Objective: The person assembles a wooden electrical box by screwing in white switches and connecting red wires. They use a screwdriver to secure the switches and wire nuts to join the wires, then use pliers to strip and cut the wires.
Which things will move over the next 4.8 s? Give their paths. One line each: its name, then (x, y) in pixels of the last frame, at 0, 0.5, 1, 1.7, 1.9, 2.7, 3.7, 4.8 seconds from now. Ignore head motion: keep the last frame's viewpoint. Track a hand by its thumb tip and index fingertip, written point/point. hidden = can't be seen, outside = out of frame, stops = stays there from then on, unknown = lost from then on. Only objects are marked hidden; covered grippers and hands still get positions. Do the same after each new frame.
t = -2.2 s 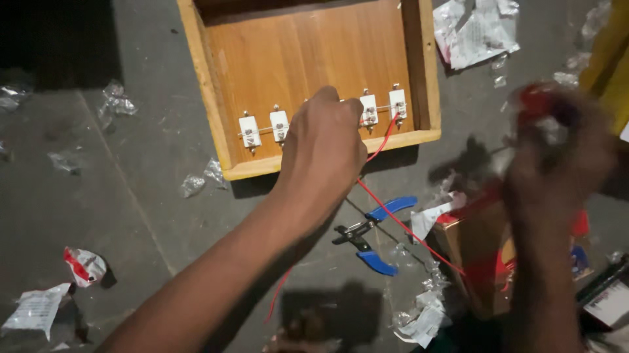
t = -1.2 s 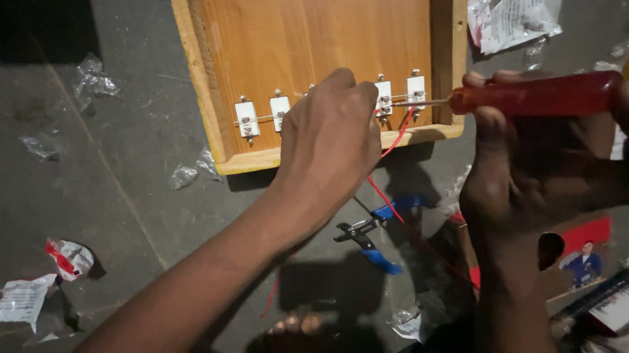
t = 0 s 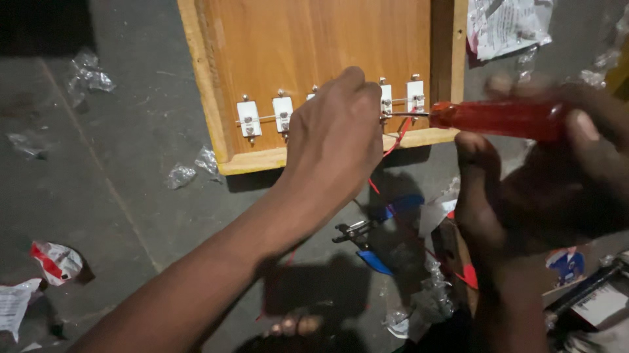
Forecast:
red-handled screwdriver: (480, 117) (482, 113) (476, 121) (467, 135) (469, 133) (464, 126) (503, 115) (473, 130)
red wires: (374, 186) (383, 198) (379, 190) (379, 193) (379, 191) (377, 180) (429, 247) (429, 247)
left hand: (359, 118)/(362, 117) (360, 115)/(363, 116) (361, 116)/(364, 115) (366, 114)/(370, 113) (367, 113)/(370, 115) (388, 114)/(375, 103) (401, 138)/(358, 129) (391, 147)/(330, 155)
right hand: (460, 132)/(539, 98) (475, 123)/(570, 118) (460, 134)/(553, 127) (463, 147)/(493, 105) (454, 141)/(510, 108) (428, 124)/(532, 142) (484, 135)/(528, 109) (515, 146)/(469, 105)

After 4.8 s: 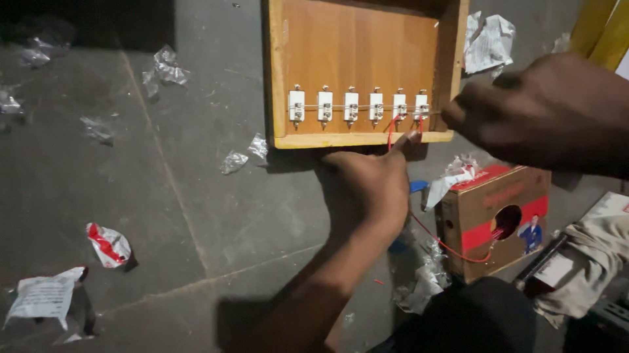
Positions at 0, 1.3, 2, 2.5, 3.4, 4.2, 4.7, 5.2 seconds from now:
red-handled screwdriver: (450, 114) hidden (501, 160) stops
blue-handled wire cutter pliers: (411, 201) (411, 201) (411, 201) (411, 201) (399, 176) (476, 266) (485, 245) (474, 246)
red wires: (417, 221) (407, 155) (425, 162) (373, 164) (317, 174) (307, 184) (292, 184) (304, 190)
left hand: (396, 126)/(345, 140) (431, 64)/(435, 77) (401, 68)/(398, 94) (383, 78)/(364, 79) (361, 248)/(370, 235) (356, 233)/(355, 225) (359, 241)/(359, 234) (373, 244)/(365, 234)
right hand: (480, 122)/(445, 98) (416, 197)/(421, 197) (524, 217)/(520, 215) (483, 235)/(491, 230) (370, 191)/(406, 129) (485, 238)/(492, 223) (459, 248)/(486, 228) (457, 241)/(466, 227)

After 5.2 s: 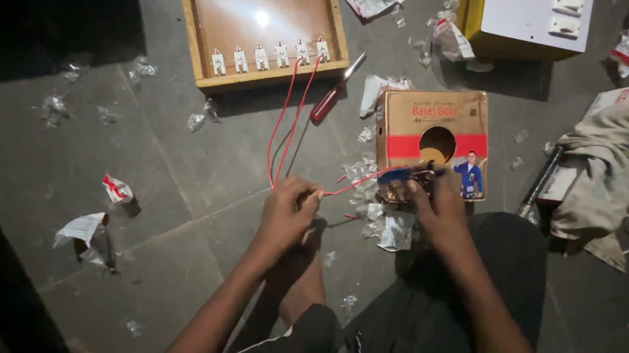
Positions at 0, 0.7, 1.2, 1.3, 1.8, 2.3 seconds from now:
blue-handled wire cutter pliers: (415, 177) (347, 216) (343, 212) (342, 219) (343, 190) hidden
red wires: (274, 176) (280, 178) (284, 183) (280, 181) (253, 171) (465, 237)
left hand: (321, 195)/(318, 191) (321, 194)/(319, 191) (326, 203)/(325, 198) (322, 204)/(320, 197) (354, 201)/(351, 164) (430, 241)/(459, 216)
right hand: (409, 182)/(421, 170) (331, 220)/(340, 217) (333, 214)/(338, 211) (328, 226)/(333, 219) (316, 247)/(311, 229) (367, 196)/(377, 184)

